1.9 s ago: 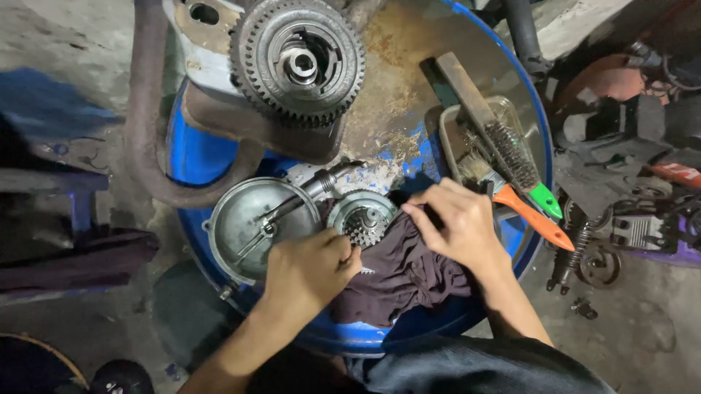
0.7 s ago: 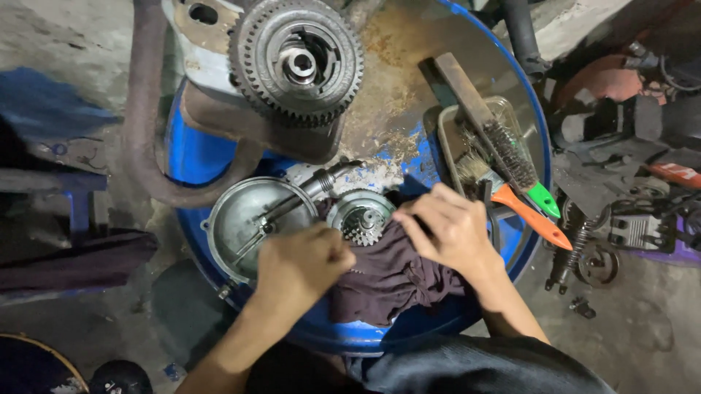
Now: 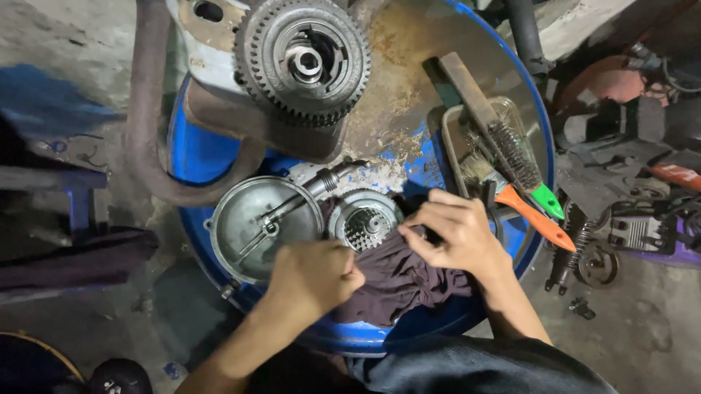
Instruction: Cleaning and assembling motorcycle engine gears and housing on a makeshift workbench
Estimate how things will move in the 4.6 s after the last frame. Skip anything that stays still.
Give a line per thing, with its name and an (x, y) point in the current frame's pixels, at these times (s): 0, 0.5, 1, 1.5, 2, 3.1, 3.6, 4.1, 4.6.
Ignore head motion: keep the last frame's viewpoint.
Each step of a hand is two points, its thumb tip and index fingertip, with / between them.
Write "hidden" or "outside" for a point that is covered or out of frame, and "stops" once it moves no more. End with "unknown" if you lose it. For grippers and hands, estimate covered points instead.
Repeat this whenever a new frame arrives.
left hand: (350, 266)/(334, 281) (345, 273)/(325, 292) (340, 245)/(328, 268) (336, 236)/(325, 250) (336, 228)/(326, 248) (353, 249)/(335, 265) (346, 252)/(330, 254) (331, 240)/(311, 256) (344, 261)/(318, 269)
right hand: (399, 223)/(411, 231) (405, 226)/(414, 236) (393, 224)/(405, 228) (396, 231)/(405, 236) (389, 221)/(398, 227) (402, 204)/(410, 210) (401, 215)/(410, 220) (396, 223)/(405, 231) (405, 223)/(417, 231)

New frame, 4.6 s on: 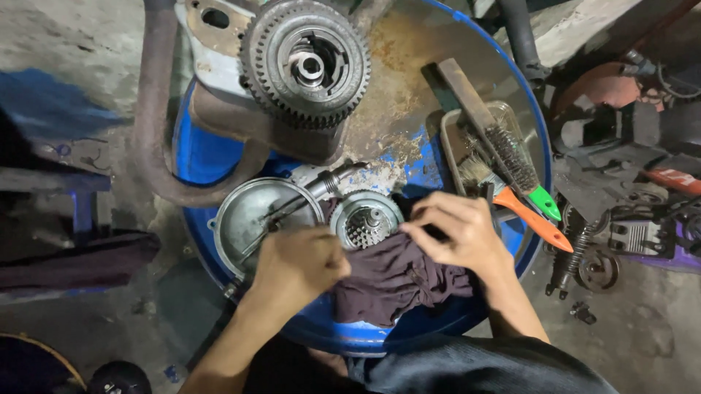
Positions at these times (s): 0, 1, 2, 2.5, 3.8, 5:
left hand: (345, 260)/(320, 268) (367, 260)/(345, 249) (354, 250)/(344, 253) (347, 242)/(336, 252) (340, 243)/(335, 249) (362, 261)/(349, 269)
right hand: (405, 223)/(417, 231) (396, 231)/(402, 228) (401, 215)/(407, 223) (400, 226)/(409, 232) (397, 234)/(407, 235) (393, 205)/(406, 208)

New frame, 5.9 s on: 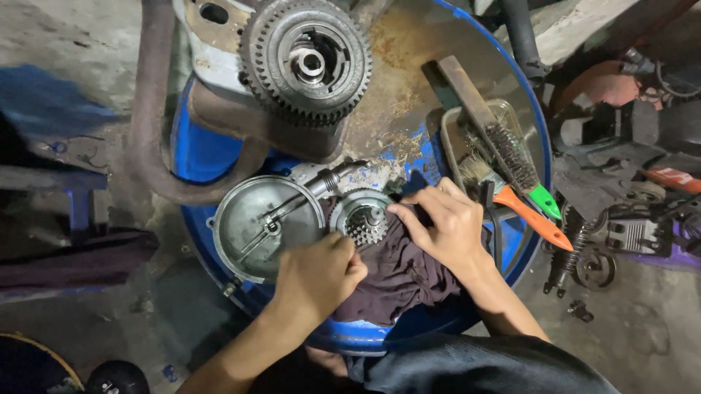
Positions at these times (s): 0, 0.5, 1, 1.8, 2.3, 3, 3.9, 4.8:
left hand: (355, 258)/(342, 267) (347, 251)/(348, 214) (371, 236)/(369, 207) (377, 234)/(362, 216) (382, 270)/(361, 265) (356, 251)/(338, 264) (347, 245)/(333, 253) (347, 246)/(338, 254)
right hand: (387, 205)/(406, 207) (389, 245)/(399, 242) (393, 243)/(397, 238) (411, 244)/(418, 244) (399, 221)/(402, 227) (396, 235)/(402, 235) (395, 211)/(408, 216) (402, 206)/(409, 210)

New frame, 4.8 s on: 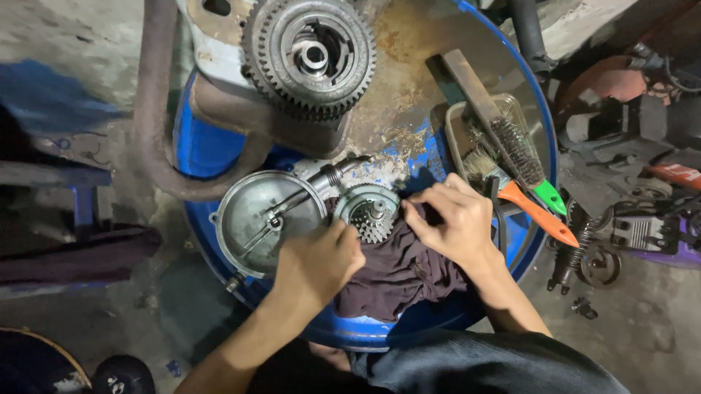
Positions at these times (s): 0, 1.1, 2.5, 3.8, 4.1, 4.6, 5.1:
left hand: (350, 243)/(342, 251) (332, 225)/(326, 236) (337, 251)/(322, 262) (345, 243)/(330, 255) (350, 244)/(335, 253) (336, 222)/(325, 241) (341, 214)/(327, 225)
right hand: (406, 202)/(414, 206) (396, 218)/(408, 220) (399, 216)/(411, 220) (405, 205)/(420, 211) (407, 202)/(421, 206) (405, 218)/(419, 223) (400, 217)/(409, 216)

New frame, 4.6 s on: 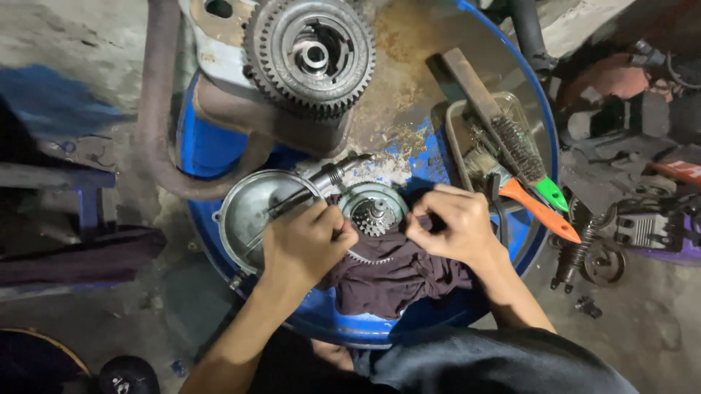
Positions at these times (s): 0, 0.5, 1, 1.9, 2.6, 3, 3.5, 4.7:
small stepped steel gear cluster: (373, 218) (373, 218) (373, 218) (369, 229) (374, 232) stops
left hand: (338, 220)/(327, 238) (343, 211)/(329, 222) (346, 217)/(339, 223) (344, 224)/(329, 236) (355, 235)/(342, 240) (355, 241)/(343, 246) (351, 253)/(334, 254) (338, 242)/(318, 241)
right hand: (406, 214)/(420, 220) (402, 214)/(410, 213) (374, 236)/(379, 200) (350, 205)/(384, 245) (350, 235)/(379, 259) (392, 207)/(394, 208) (400, 238)/(406, 240) (401, 224)/(402, 222)

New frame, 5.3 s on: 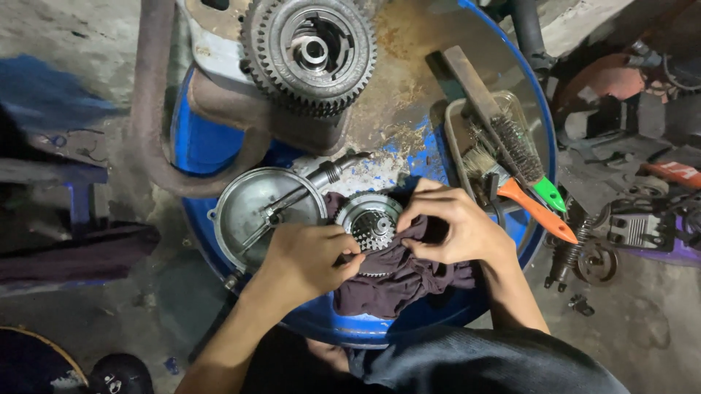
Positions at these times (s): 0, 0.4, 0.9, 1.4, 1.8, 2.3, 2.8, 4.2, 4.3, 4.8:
left hand: (359, 253)/(350, 253) (344, 250)/(336, 252) (343, 246)/(337, 246) (348, 253)/(341, 239) (360, 257)/(355, 236) (361, 256)/(354, 253) (352, 245)/(341, 253) (348, 247)/(340, 248) (360, 251)/(353, 250) (349, 244)/(341, 244)
right hand: (400, 241)/(396, 234) (400, 223)/(399, 219) (402, 214)/(400, 209) (398, 232)/(400, 215) (393, 228)/(395, 219) (397, 229)/(393, 218) (395, 223)/(399, 220) (399, 223)/(406, 218) (405, 212)/(409, 208) (404, 228)/(407, 226)

